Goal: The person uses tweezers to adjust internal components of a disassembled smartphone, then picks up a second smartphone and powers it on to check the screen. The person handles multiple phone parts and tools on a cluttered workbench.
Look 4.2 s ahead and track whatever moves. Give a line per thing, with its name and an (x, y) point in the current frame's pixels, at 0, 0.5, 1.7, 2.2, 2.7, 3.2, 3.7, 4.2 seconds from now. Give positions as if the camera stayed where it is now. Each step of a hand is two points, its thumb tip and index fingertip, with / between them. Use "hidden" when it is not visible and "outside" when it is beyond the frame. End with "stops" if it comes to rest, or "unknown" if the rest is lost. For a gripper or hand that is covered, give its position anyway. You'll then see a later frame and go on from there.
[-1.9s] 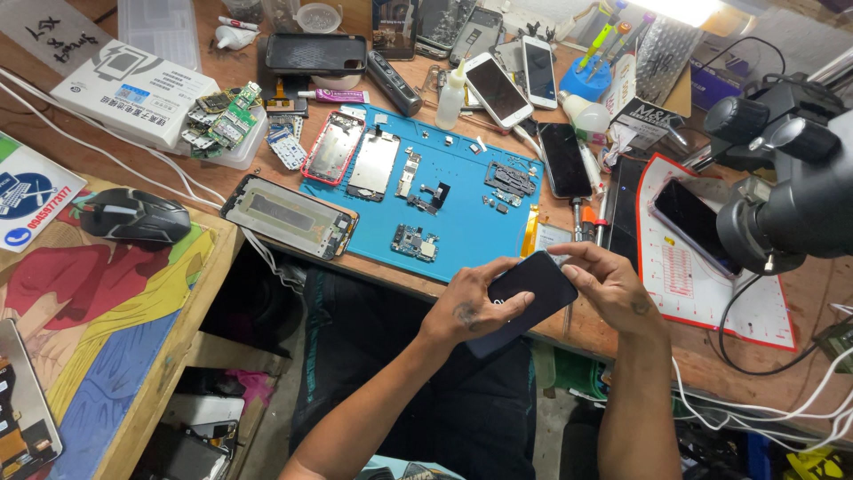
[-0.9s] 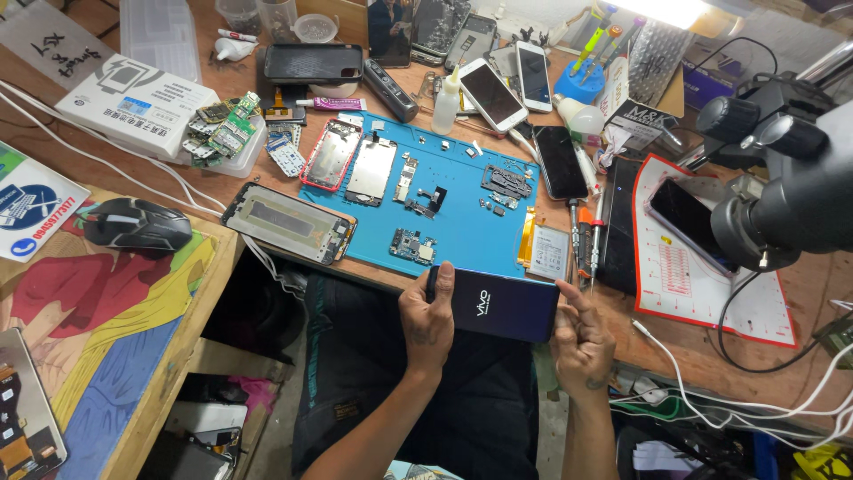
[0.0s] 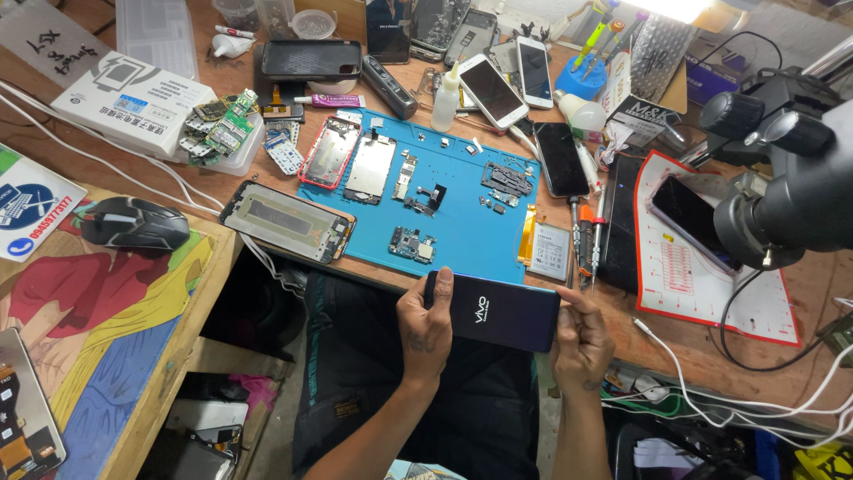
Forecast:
vivo smartphone: (494, 312) (494, 316) (484, 321) (481, 327) (492, 324) (513, 269) (507, 260) (503, 262)
left hand: (447, 272)/(448, 314) (450, 276)/(446, 319) (452, 281)/(434, 323) (467, 276)/(451, 308) (489, 266)/(474, 287) (499, 260)/(507, 253) (494, 241)/(495, 269) (484, 240)/(492, 268)
right hand: (562, 315)/(561, 291) (566, 305)/(560, 297) (553, 323)/(543, 304) (541, 333)/(529, 322) (537, 331)/(532, 318) (552, 301)/(554, 289) (540, 286)/(547, 283) (536, 283)/(543, 273)

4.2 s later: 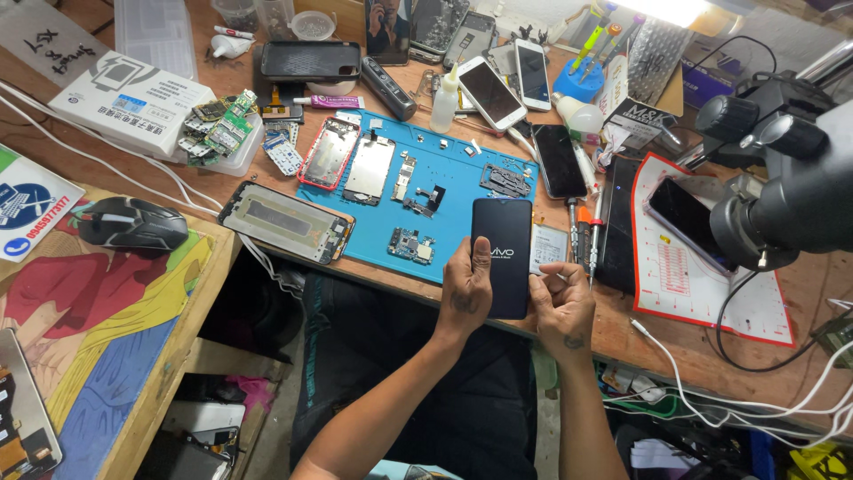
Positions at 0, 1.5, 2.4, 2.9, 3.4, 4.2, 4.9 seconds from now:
vivo smartphone: (501, 259) (514, 265) (519, 274) (523, 280) stops
left hand: (483, 237)/(490, 265) (500, 246)/(499, 272) (514, 258)/(509, 276) (521, 267)/(498, 288) stops
right hand: (535, 280)/(541, 270) (544, 271)/(552, 267) (552, 272)/(557, 263) (559, 268)/(564, 266) (561, 270)/(562, 262) (564, 266)/(569, 247) (564, 269)/(568, 237)

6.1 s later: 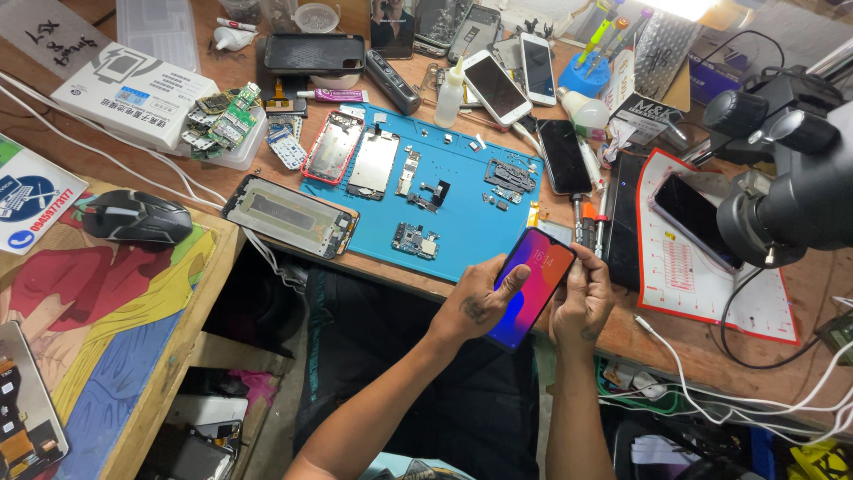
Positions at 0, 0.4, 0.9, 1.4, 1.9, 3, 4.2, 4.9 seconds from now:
vivo smartphone: (529, 288) (529, 288) (534, 275) (556, 276) (552, 275) (532, 278) (523, 288) (515, 292)
left hand: (530, 269)/(520, 286) (523, 265)/(516, 287) (527, 268)/(525, 283) (539, 346)/(549, 278) (533, 343)/(540, 275) (516, 284)/(519, 240) (498, 257)/(505, 230) (483, 253)/(491, 241)
right hand: (579, 265)/(574, 249) (583, 265)/(576, 243) (511, 321)/(549, 263) (550, 317)/(561, 262) (540, 314)/(556, 262) (512, 322)/(537, 258) (500, 340)/(538, 262) (496, 344)/(535, 261)

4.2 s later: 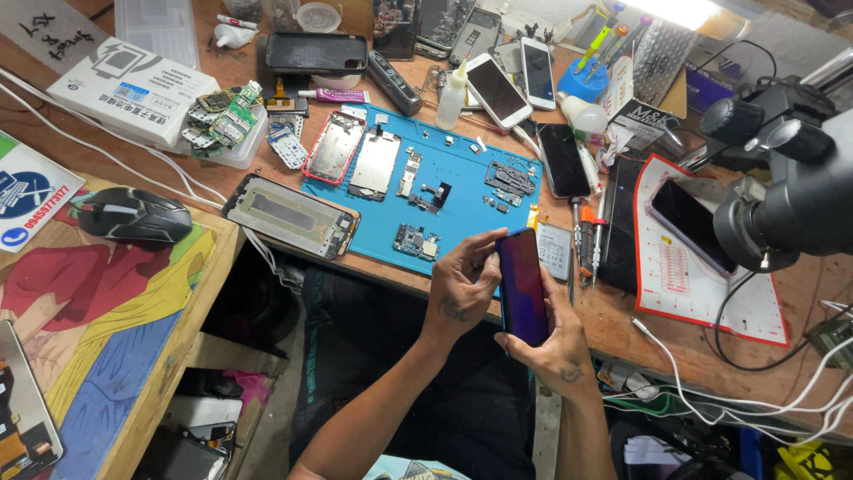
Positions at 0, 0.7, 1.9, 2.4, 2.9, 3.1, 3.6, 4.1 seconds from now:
vivo smartphone: (522, 288) (515, 292) (530, 300) (528, 319) (531, 323) (534, 326) (534, 300) (526, 304)
left hand: (498, 257)/(505, 230) (483, 253)/(491, 241) (479, 272)/(490, 260) (488, 280)/(508, 276) (481, 286)/(490, 289) (483, 293)/(493, 294) (506, 325)/(498, 246) (503, 312)/(493, 246)
right hand: (499, 340)/(537, 262) (495, 344)/(534, 261) (534, 357)/(546, 264) (552, 363)/(530, 279) (566, 359)/(528, 284) (569, 362)/(529, 288) (551, 352)/(542, 276) (558, 347)/(537, 287)

